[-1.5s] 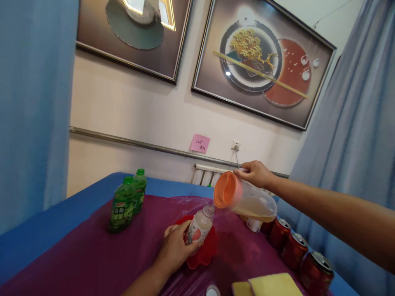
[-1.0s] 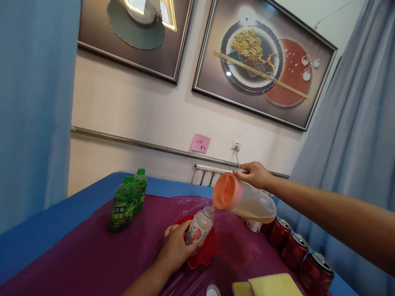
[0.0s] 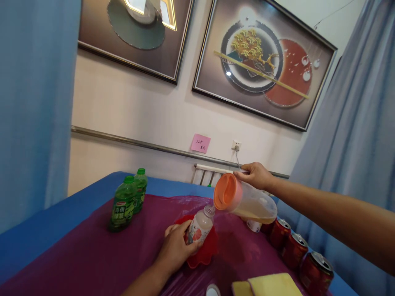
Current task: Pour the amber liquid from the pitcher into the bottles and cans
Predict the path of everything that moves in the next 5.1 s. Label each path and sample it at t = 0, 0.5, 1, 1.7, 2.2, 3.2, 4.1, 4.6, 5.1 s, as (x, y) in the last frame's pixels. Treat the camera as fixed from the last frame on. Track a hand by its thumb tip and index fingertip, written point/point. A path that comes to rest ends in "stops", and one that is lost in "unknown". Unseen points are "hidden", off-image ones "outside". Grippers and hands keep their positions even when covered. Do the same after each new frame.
clear pitcher with orange lid: (245, 201) (245, 201) (245, 201) (245, 201) (244, 202) (244, 202) (244, 203) (242, 205) (235, 210)
right hand: (233, 174)/(249, 177) (233, 174)/(249, 177) (233, 174)/(249, 178) (233, 174)/(248, 178) (232, 175)/(248, 178) (231, 175)/(249, 178) (232, 176)/(249, 179) (237, 178)/(252, 184) (251, 192)/(253, 205)

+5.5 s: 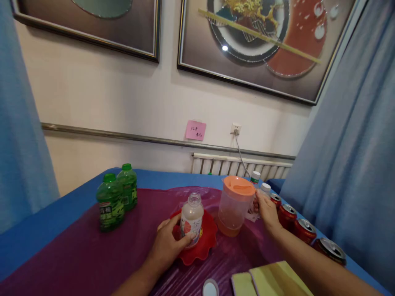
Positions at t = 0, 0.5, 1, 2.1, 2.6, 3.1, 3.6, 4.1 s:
clear bottle with fruit label: (192, 220) (192, 220) (192, 222) (195, 229) stops
white bottle cap: (210, 289) (211, 293) (206, 279) (207, 210) (208, 211) (209, 211) (206, 209) (211, 204)
left hand: (190, 234)/(185, 215) (191, 233)/(184, 214) (191, 236)/(186, 215) (195, 246)/(194, 222) (195, 248)/(195, 224) (198, 249)/(195, 227) (197, 247)/(193, 223) (198, 249)/(193, 222)
right hand: (255, 189)/(255, 203) outside/(209, 285) (200, 294)/(195, 265) (207, 215)/(203, 202) (203, 216)/(204, 203) (204, 218)/(207, 199) (207, 216)/(211, 195) (213, 209)/(211, 196)

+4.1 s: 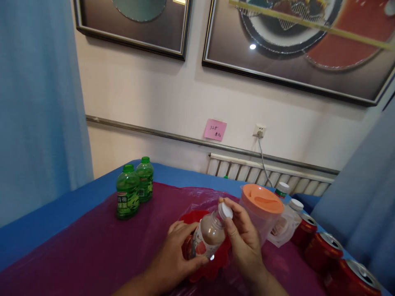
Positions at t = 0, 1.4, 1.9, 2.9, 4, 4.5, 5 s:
white bottle cap: (225, 211) (223, 220) (223, 219) (221, 220) (224, 221) (226, 214) (223, 219)
left hand: (206, 260)/(204, 227) (204, 262)/(205, 232) (204, 261)/(205, 235) (207, 264)/(206, 232) (206, 267)/(207, 233) (207, 270)/(208, 233) (204, 266)/(207, 234)
right hand: (227, 219)/(227, 203) (216, 228)/(224, 212) (220, 226)/(225, 210) (227, 224)/(220, 209) (222, 228)/(220, 210) (228, 223)/(227, 205) (223, 227)/(221, 210)

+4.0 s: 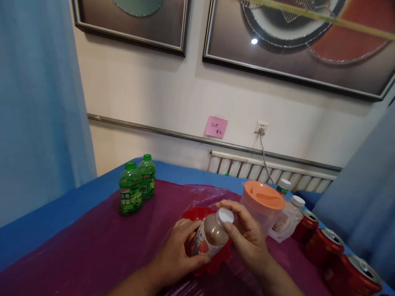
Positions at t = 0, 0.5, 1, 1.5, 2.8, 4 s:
clear bottle with fruit label: (210, 235) (211, 235) (210, 235) (211, 236) (207, 232) (208, 227)
left hand: (208, 260)/(209, 228) (209, 263)/(210, 228) (206, 260)/(209, 230) (209, 261)/(209, 234) (209, 254)/(209, 224) (204, 248)/(202, 214)
right hand: (224, 223)/(221, 206) (229, 218)/(228, 201) (224, 223)/(223, 206) (214, 230)/(223, 211) (223, 224)/(223, 205) (205, 224)/(211, 206)

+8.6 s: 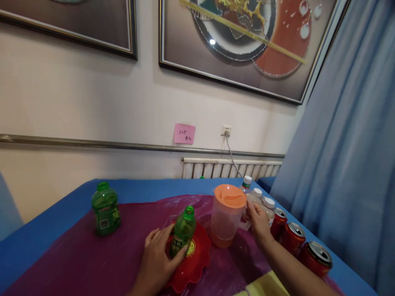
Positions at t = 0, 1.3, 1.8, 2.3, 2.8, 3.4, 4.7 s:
left hand: (184, 244)/(176, 226) (183, 251)/(181, 230) (184, 253)/(182, 232) (183, 254)/(183, 236) (183, 256)/(184, 236) stops

